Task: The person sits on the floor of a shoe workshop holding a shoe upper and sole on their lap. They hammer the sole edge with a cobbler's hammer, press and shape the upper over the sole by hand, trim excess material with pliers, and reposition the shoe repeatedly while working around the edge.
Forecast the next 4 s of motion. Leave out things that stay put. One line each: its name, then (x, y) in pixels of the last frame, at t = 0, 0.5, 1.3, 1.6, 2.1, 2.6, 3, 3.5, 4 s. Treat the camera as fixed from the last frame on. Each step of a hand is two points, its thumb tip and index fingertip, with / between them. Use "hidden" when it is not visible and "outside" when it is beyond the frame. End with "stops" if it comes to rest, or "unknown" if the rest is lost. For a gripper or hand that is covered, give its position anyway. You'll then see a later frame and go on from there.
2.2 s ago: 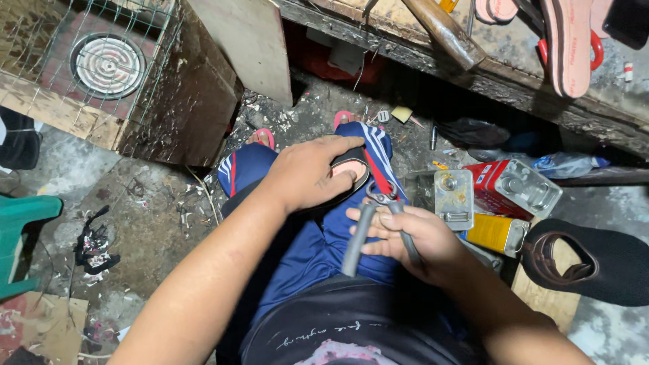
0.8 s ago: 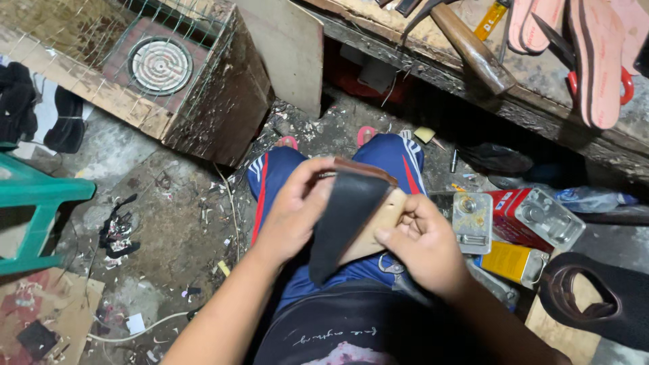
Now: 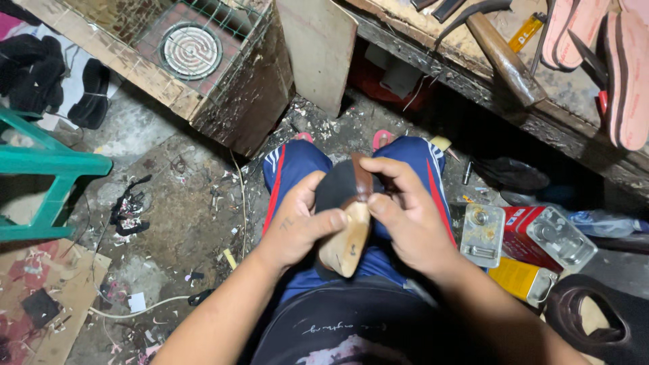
black shoe upper on a wooden last with pink insole: (346, 215) (320, 207) (356, 180) (357, 178) (374, 173) (355, 179) (352, 177) (348, 180) (356, 174)
grey-handled pliers: (418, 290) (418, 290) (418, 290) (418, 290) (431, 266) (368, 231) (344, 219) (338, 221) (339, 215)
left hand: (344, 217)/(348, 186) (301, 177)/(310, 157) (308, 218)/(283, 177) (319, 197)/(316, 172) (368, 174)/(358, 169) (318, 200)/(321, 173) (312, 211)/(322, 184) (313, 214)/(317, 180) (327, 194)/(327, 163)
right hand: (369, 205)/(365, 161) (308, 210)/(328, 141) (411, 187)/(407, 169) (422, 229)/(445, 204) (413, 252)/(416, 255) (364, 243)/(361, 225) (349, 233)/(350, 195) (352, 237)/(358, 225) (351, 230)/(357, 217)

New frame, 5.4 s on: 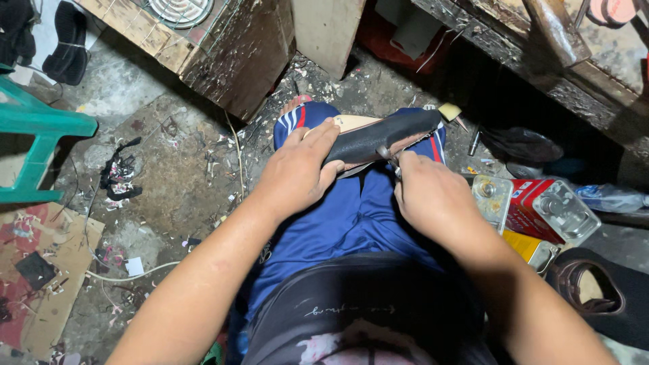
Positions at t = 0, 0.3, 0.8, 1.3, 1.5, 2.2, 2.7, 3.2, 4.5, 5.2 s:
black shoe upper on a wooden last with pink insole: (367, 141) (372, 138) (390, 131) (390, 132) (397, 127) (391, 136) (382, 137) (374, 144) (374, 139) (397, 151)
grey-handled pliers: (393, 165) (391, 165) (393, 189) (413, 167) (415, 183) (416, 236) (431, 240) stops
wooden-handled cobbler's hammer: (551, 22) (551, 22) (551, 22) (551, 22) (551, 22) (551, 22) outside (520, 158) (440, 186) (564, 51)
left hand: (341, 169)/(335, 127) (352, 156)/(342, 119) (374, 150)/(376, 114) (377, 147)/(377, 119) (388, 141)/(383, 116) (397, 145)/(385, 116) (369, 165)/(371, 120) (373, 155)/(384, 136) (339, 159)/(361, 132) (385, 181)/(390, 136)
right hand: (403, 181)/(408, 167) (397, 185)/(406, 169) (389, 186)/(372, 176) (399, 185)/(403, 151) (400, 179)/(390, 173) (411, 253)/(410, 208) (516, 32)/(559, 5) (456, 167)/(461, 161) (391, 191)/(404, 174) (512, 101)/(549, 72)

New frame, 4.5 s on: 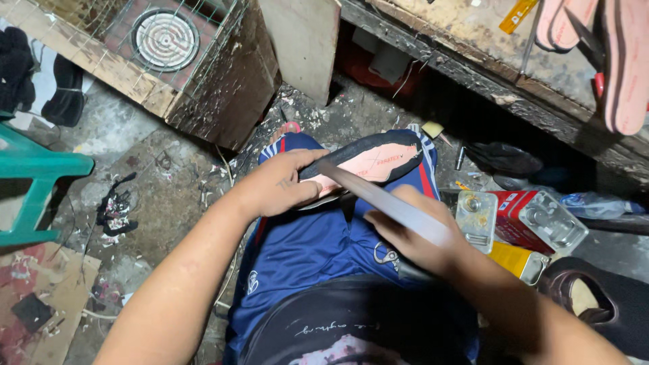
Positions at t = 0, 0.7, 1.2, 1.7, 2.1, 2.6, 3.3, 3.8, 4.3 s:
black shoe upper on a wooden last with pink insole: (350, 167) (373, 177) (358, 154) (326, 181) (343, 184) (364, 183) (362, 181) (358, 170) (371, 164)
grey-handled pliers: (404, 265) (404, 265) (404, 265) (404, 265) (403, 258) (448, 221) (405, 208) (390, 192) (390, 194)
wooden-handled cobbler's hammer: (398, 218) (491, 88) (505, 60) stops
left hand: (318, 189)/(338, 161) (363, 207)/(366, 163) (337, 145)/(317, 114) (301, 184)/(274, 153) (324, 199)/(324, 162) (365, 197)/(369, 159) (370, 206)/(372, 172) (356, 182)/(351, 160) (374, 171)/(366, 154)
right hand: (368, 217)/(381, 199) (475, 125)/(506, 97) (427, 111)/(441, 84) (348, 170)/(354, 167) (396, 286)/(410, 246) (439, 233)/(426, 193) (405, 226)/(413, 208) (388, 206)/(400, 197) (394, 215)/(409, 205)

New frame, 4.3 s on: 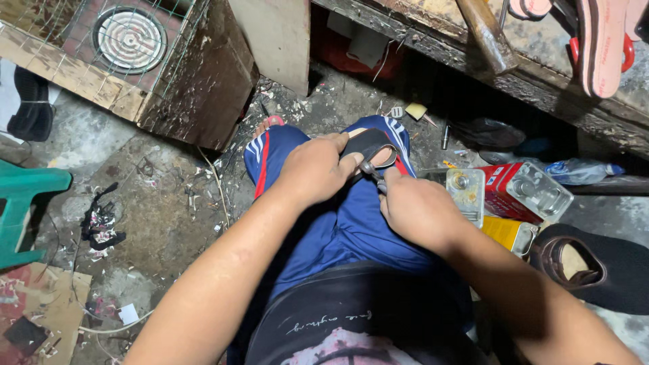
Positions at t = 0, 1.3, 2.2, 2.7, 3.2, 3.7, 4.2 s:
black shoe upper on a wooden last with pink insole: (355, 150) (311, 159) (313, 162) (311, 165) (316, 160) (319, 159) (322, 162)
grey-handled pliers: (377, 178) (324, 207) (327, 199) (325, 205) (315, 206) (329, 202) (329, 206)
left hand: (359, 157)/(349, 140) (294, 202)/(280, 155) (293, 204)/(293, 163) (294, 213)/(294, 169) (295, 195)/(294, 163) (300, 195)/(299, 160) (296, 199)/(299, 163)
right hand: (384, 200)/(397, 188) (326, 227)/(318, 193) (336, 218)/(326, 184) (329, 216)/(328, 198) (329, 227)/(337, 211) (337, 218)/(342, 190) (337, 220)/(345, 209)

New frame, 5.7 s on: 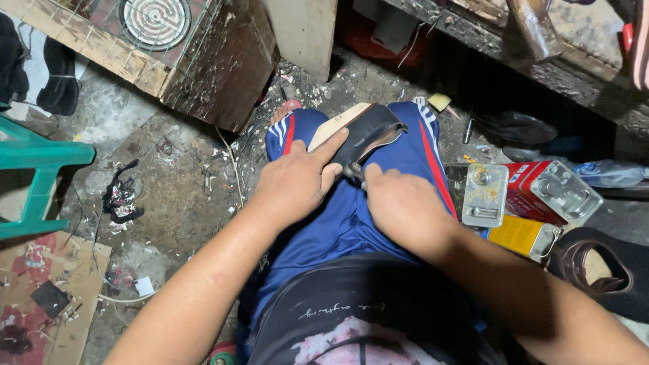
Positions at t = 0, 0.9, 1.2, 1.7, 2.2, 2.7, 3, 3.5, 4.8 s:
black shoe upper on a wooden last with pink insole: (350, 140) (354, 130) (357, 128) (361, 128) (353, 134) (338, 149) (343, 158) (344, 156) (330, 138)
grey-handled pliers: (358, 175) (370, 156) (372, 153) (402, 236) (401, 229) stops
wooden-handled cobbler's hammer: (532, 20) (532, 20) (532, 20) (532, 20) outside (491, 92) (450, 162) (394, 172) (377, 152)
left hand: (338, 170)/(343, 129) (345, 155)/(340, 113) (349, 149)/(339, 118) (356, 151)/(341, 124) (350, 174)/(337, 116) (306, 170)/(310, 158) (309, 174)/(317, 160) (314, 175)/(318, 160) (298, 163)/(300, 130)
right hand: (376, 187)/(381, 182) (388, 166)/(391, 154) (391, 161)/(394, 145) (415, 257)/(403, 215) (495, 52)/(534, 13) (474, 134)/(477, 130) (435, 188)/(419, 150) (397, 202)/(411, 198) (378, 176)/(379, 145)

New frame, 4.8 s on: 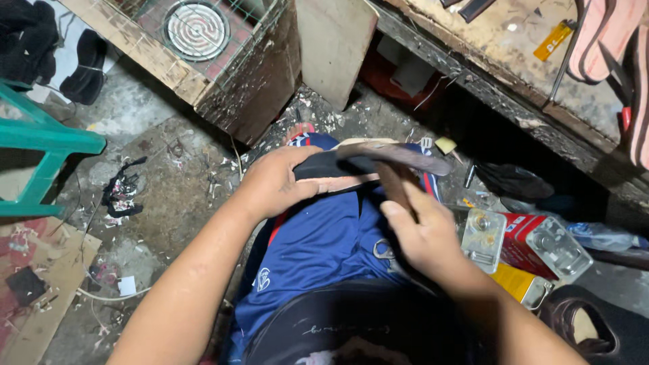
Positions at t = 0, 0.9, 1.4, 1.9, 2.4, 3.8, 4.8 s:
black shoe upper on a wooden last with pink insole: (350, 167) (364, 172) (366, 177) (345, 158) (314, 152) (343, 214) (346, 209)
wooden-handled cobbler's hammer: (396, 188) (433, 189) (393, 213) (473, 142) (525, 67) (533, 79) (533, 79)
left hand: (317, 186)/(323, 156) (330, 211)/(328, 168) (326, 216)/(328, 180) (320, 197)/(312, 167) (297, 187)/(297, 169) (323, 201)/(364, 202) (323, 192)/(342, 181)
right hand: (390, 209)/(393, 180) (428, 207)/(441, 170) (395, 240)/(395, 196) (458, 172)/(464, 132) (518, 95)/(535, 63) (398, 256)/(412, 193) (357, 240)/(361, 169)

